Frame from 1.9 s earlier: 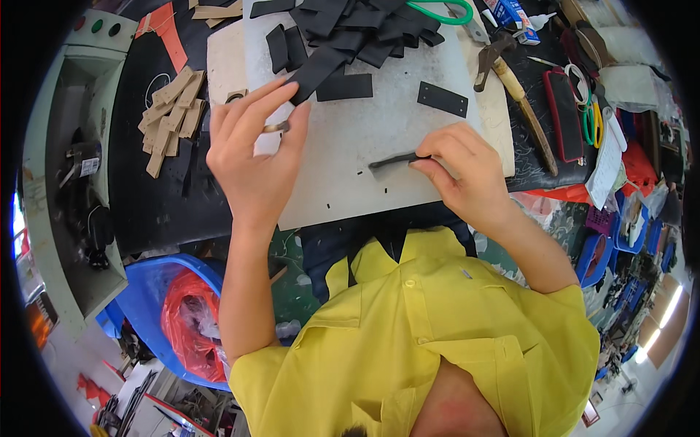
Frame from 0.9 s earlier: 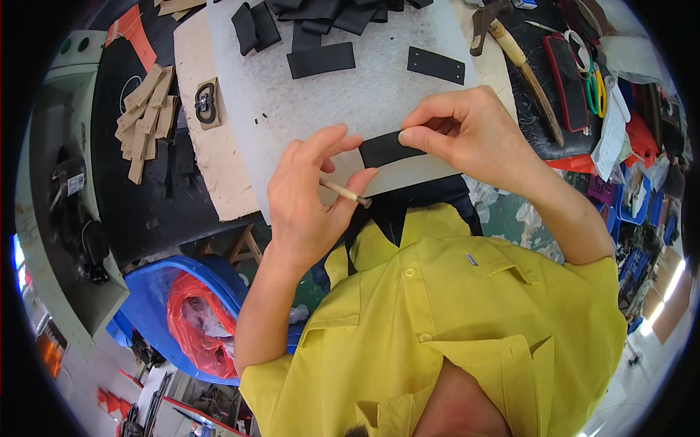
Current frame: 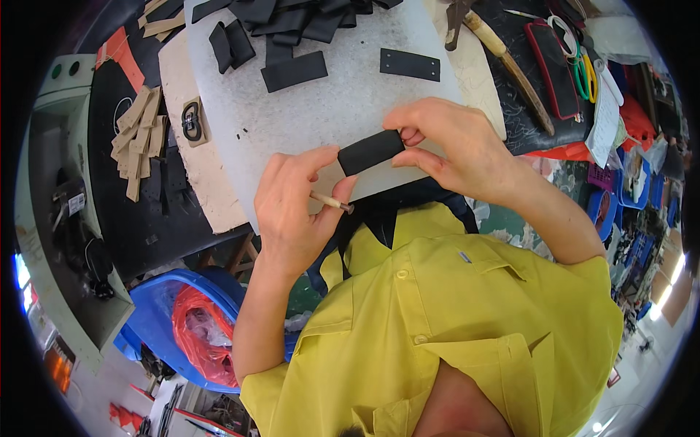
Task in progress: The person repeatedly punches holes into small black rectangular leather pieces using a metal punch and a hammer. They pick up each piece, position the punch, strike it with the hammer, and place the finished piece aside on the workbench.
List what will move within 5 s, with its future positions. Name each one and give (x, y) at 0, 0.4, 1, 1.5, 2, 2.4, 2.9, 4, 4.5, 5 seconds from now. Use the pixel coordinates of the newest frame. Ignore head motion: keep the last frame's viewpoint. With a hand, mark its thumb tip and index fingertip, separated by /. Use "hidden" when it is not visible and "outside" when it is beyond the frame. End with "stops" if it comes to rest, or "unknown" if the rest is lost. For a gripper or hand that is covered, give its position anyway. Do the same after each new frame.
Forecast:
metal punch with tape-wrapped shaft: (327, 201) (334, 201) (338, 202) (337, 205) (344, 204) (342, 206) (338, 214) (205, 183) (336, 117) (341, 127)
black rectangular template with four holes: (410, 64) (410, 64) (410, 64) (411, 65) (413, 94) (374, 150) (372, 152) (366, 151) (375, 153) (380, 152)
left hand: (347, 179)/(338, 151) (342, 180)/(353, 163) (342, 178)/(349, 164) (345, 179)/(347, 166) (349, 177)/(348, 165) (351, 178)/(349, 161) (348, 181)/(353, 166) (198, 156)/(219, 134) (357, 117)/(354, 113) (367, 128)/(362, 127)
right hand: (402, 160)/(395, 129) (401, 160)/(406, 146) (400, 159)/(406, 147) (441, 72)/(436, 56) (439, 89)/(431, 86) (391, 141)/(396, 137) (387, 145)/(396, 135) (417, 151)/(407, 145) (411, 154)/(406, 146) (402, 154)/(410, 142)

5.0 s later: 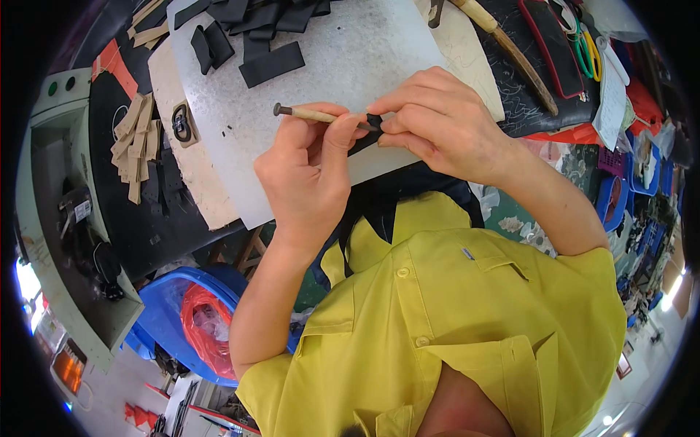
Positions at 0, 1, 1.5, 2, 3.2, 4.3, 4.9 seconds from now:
metal punch with tape-wrapped shaft: (320, 117) (385, 103) (368, 107) (315, 113) (364, 88) (281, 149) (320, 145)
hammer with wooden handle: (497, 32) (584, 68) (467, 106) (461, 115) (508, 41) (439, 116) (435, 88)
left hand: (347, 116)/(343, 115) (390, 119)/(367, 134) (379, 118)/(365, 125) (337, 107)/(334, 107) (379, 102)/(361, 114) (305, 144)/(298, 150) (332, 147)/(319, 158)
right hand: (389, 140)/(395, 127) (558, 95)/(563, 61) (463, 123)/(498, 107) (467, 132)/(486, 114) (504, 66)/(532, 52) (466, 128)/(469, 113) (459, 103)/(476, 80)

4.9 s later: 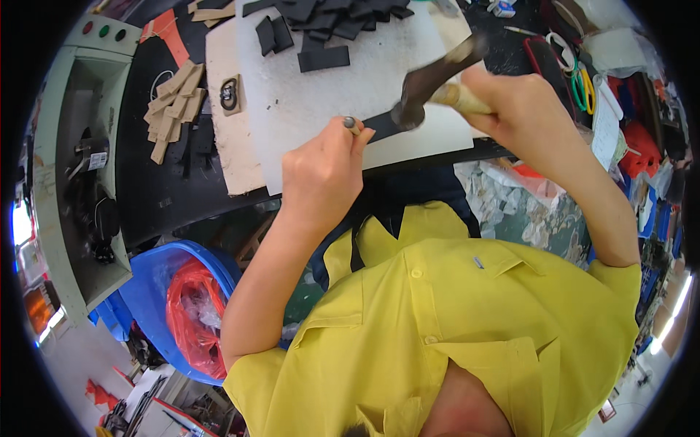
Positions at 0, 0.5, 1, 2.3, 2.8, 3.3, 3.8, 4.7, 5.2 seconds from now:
metal punch with tape-wrapped shaft: (353, 128) (366, 120) (319, 116) (345, 109) (348, 125) (353, 146) (349, 150) (342, 155) (342, 161)
hammer with wooden handle: (450, 92) (445, 82) (424, 117) (477, 44) (495, 64) stops
black rectangular template with four holes: (383, 126) (383, 126) (383, 126) (383, 126) (374, 128) (383, 99) (391, 85) (405, 63) (405, 63)
black rectangular leather piece: (324, 59) (324, 59) (324, 59) (324, 59) (324, 59) (324, 59) (322, 63) (396, 117) (379, 131)
black rectangular leather piece: (266, 35) (266, 35) (266, 35) (266, 35) (266, 35) (266, 35) (266, 35) (367, 133) hidden
left hand: (362, 132)/(351, 137) (367, 129)/(354, 136) (336, 116)/(334, 115) (355, 121)/(346, 119) (357, 131)/(347, 103) (357, 145)/(349, 110) (248, 72)/(231, 65) (364, 151)/(349, 113) (354, 155)/(349, 124)
right hand: (466, 107)/(480, 89) (461, 102)/(473, 86) (445, 128)/(450, 114) (449, 76)/(454, 58) (392, 137)/(393, 123) (412, 104)/(411, 94) (344, 61)/(354, 51) (413, 108)/(412, 108) (392, 124)/(396, 122)

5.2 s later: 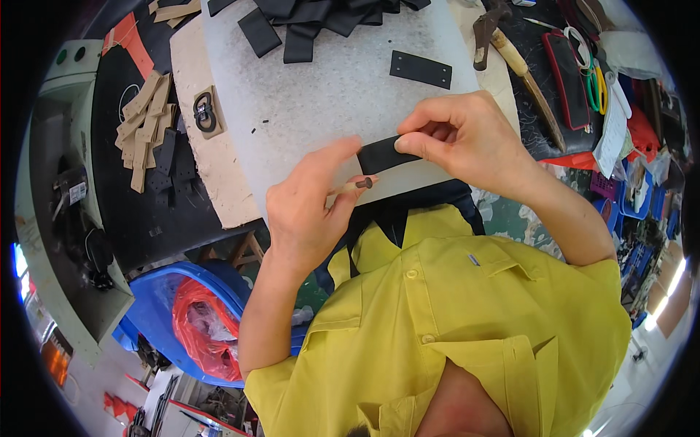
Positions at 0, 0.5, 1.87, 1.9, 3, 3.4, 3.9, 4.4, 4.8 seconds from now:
metal punch with tape-wrapped shaft: (347, 188) (356, 193) (358, 197) (356, 198) (356, 200) (356, 199) (353, 195) (351, 196) (282, 113)
black rectangular template with four holes: (421, 70) (421, 70) (421, 66) (420, 67) (388, 152) stops
left hand: (358, 177)/(353, 146) (348, 180)/(363, 163) (351, 175)/(365, 163) (351, 175)/(365, 163) (358, 179)/(367, 161) (358, 177)/(367, 160) (350, 176)/(362, 161) (353, 171)/(352, 160) (298, 106)/(301, 84)
right hand: (404, 144)/(407, 138) (418, 160)/(411, 118) (438, 76)/(439, 62) (438, 76)/(438, 62) (406, 139)/(412, 137) (402, 144)/(413, 138) (421, 164)/(425, 148) (429, 162)/(427, 153) (432, 160)/(428, 155)

